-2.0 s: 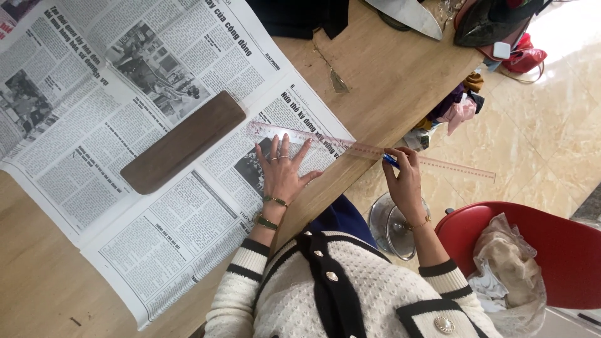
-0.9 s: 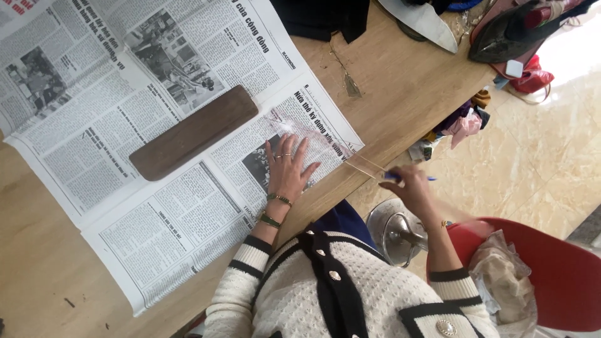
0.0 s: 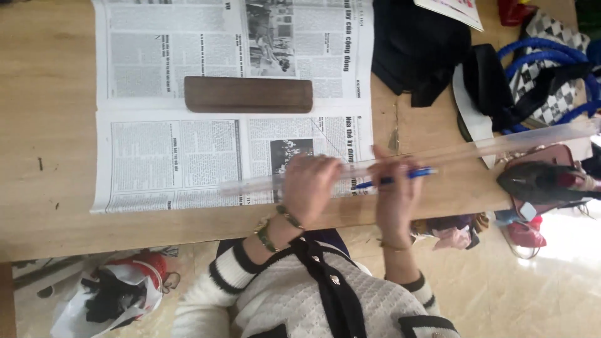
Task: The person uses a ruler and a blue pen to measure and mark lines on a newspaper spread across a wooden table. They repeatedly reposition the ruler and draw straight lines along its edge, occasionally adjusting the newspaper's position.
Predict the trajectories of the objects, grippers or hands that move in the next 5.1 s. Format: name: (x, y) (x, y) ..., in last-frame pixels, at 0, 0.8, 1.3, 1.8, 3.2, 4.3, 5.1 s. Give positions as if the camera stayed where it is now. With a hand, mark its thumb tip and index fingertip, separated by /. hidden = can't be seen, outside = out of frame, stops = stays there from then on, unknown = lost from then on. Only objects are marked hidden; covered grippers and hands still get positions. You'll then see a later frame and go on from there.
long clear ruler with red markings: (399, 161) (223, 128) (233, 124) (230, 124) (233, 124) (247, 195) (241, 192)
blue pen: (396, 178) (322, 155) (339, 150) (339, 148) (336, 137) (354, 235) (349, 218)
left hand: (344, 171)/(341, 165) (199, 127)/(180, 123) (212, 124)/(192, 116) (213, 123)/(190, 117) (214, 123)/(189, 118) (232, 190)/(209, 185) (215, 190)/(194, 188)
right hand: (402, 159)/(396, 167) (307, 146)/(320, 127) (322, 137)/(344, 121) (323, 136)/(342, 123) (320, 127)/(321, 131) (347, 218)/(348, 219) (340, 201)/(342, 202)

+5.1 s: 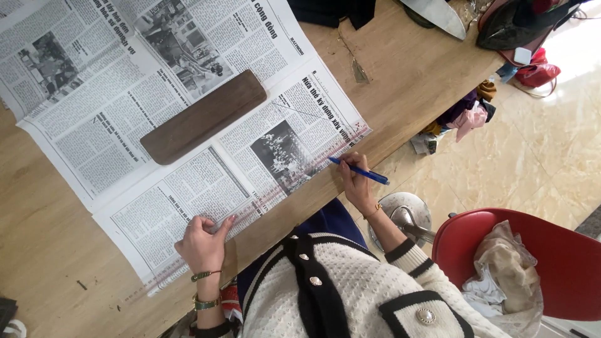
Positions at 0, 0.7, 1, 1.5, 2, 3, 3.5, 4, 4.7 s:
long clear ruler with red markings: (255, 207) (256, 208) (256, 208) (257, 208) (356, 124) (343, 208) (341, 202) (339, 203) (336, 205)
blue pen: (361, 171) (349, 164) (344, 163) (349, 160) (375, 165) (358, 217) (355, 208) (353, 208) (324, 131)
left hand: (234, 219)/(215, 227) (237, 217)/(214, 228) (237, 217)/(214, 227) (236, 217)/(216, 226) (295, 190)/(295, 182) (294, 144)/(273, 121) (293, 145)/(274, 118) (294, 146)/(274, 120) (296, 151)/(273, 119)
right hand: (344, 162)/(346, 161) (331, 160)/(334, 161) (326, 161)/(330, 162) (330, 160)/(332, 161) (376, 153)/(360, 129) (346, 204)/(347, 203) (341, 199)/(345, 196) (337, 200)/(343, 195) (302, 126)/(301, 122)

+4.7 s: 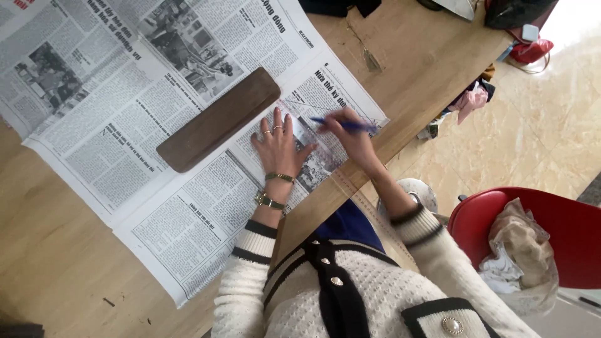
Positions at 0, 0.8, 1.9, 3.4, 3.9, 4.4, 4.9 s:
long clear ruler with red markings: (359, 198) (358, 198) (356, 200) (410, 130) stops
blue pen: (346, 125) (330, 120) (301, 85) (440, 129) stops
left hand: (313, 147)/(287, 116) (317, 146)/(287, 117) (315, 147)/(288, 117) (331, 139)/(304, 116) (332, 138)/(306, 116) (331, 137)/(306, 116) (330, 134)/(307, 116)
right hand: (323, 122)/(321, 117) (309, 127)/(314, 129) (283, 95)/(286, 96) (415, 132)/(433, 128) stops

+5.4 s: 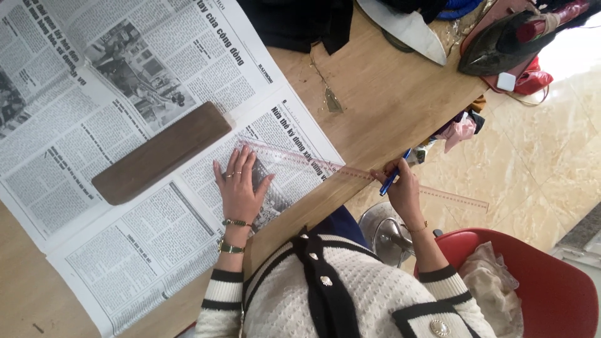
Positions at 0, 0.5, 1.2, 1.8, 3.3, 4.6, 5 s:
blue pen: (394, 173) (395, 172) (395, 173) (395, 172) (395, 170) (257, 131) (295, 142)
left hand: (275, 175)/(255, 154) (274, 175)/(255, 154) (274, 174)/(255, 154) (274, 175)/(255, 154) (279, 165)/(256, 152) (299, 184)/(279, 158) (292, 179)/(278, 156)
right hand: (369, 173)/(386, 171) (371, 172)/(388, 170) (372, 173)/(388, 171) (372, 173)/(388, 170) (368, 174)/(383, 168) (243, 136)/(249, 137) (278, 150)/(284, 147)

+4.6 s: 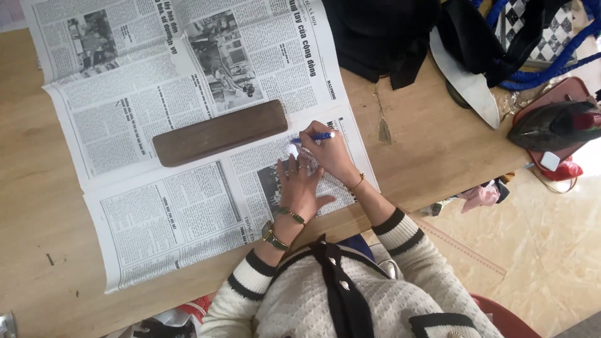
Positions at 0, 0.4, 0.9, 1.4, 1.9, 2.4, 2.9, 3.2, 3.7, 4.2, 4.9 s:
blue pen: (314, 137) (346, 157) (379, 180) (405, 197) (336, 159) (369, 159) (349, 153) (348, 154) (345, 157) (346, 159) (384, 175)
left hand: (335, 197)/(322, 168) (328, 190)/(321, 166) (340, 218)/(332, 176) (336, 215)/(333, 175) (333, 215)/(333, 175) (331, 214)/(332, 174) (336, 217)/(332, 174) stops
right hand: (301, 137)/(304, 140) (329, 160)/(334, 159) (366, 180)/(372, 180) (391, 193)/(395, 196) (321, 156)/(326, 156) (349, 162)/(358, 171) (327, 150)/(328, 149) (328, 147)/(329, 150) (326, 150)/(329, 154) (329, 149)/(331, 152) (362, 164)/(368, 168)

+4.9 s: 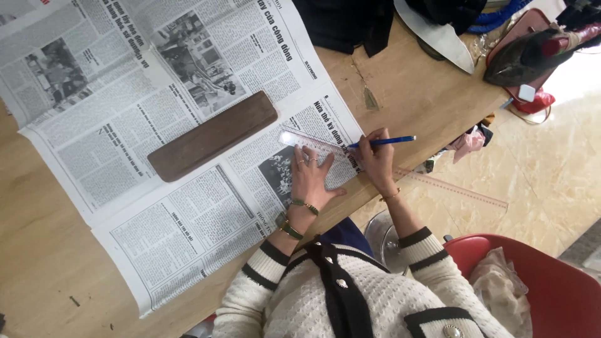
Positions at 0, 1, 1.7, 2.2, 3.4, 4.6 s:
long clear ruler with red markings: (393, 172) (395, 172) (393, 186) (290, 208) (223, 186) (189, 210)
blue pen: (383, 142) (376, 144) (444, 209) (354, 237) (326, 119) (314, 105)
left hand: (347, 193)/(331, 154) (342, 198)/(336, 155) (338, 190)/(324, 163) (279, 208)/(293, 204) (202, 205)/(189, 200) (202, 207)/(187, 202)
right hand: (360, 136)/(366, 139) (359, 133)/(361, 137) (422, 192)/(441, 200) (337, 229)/(352, 229) (301, 124)/(302, 120) (294, 112)/(297, 111)

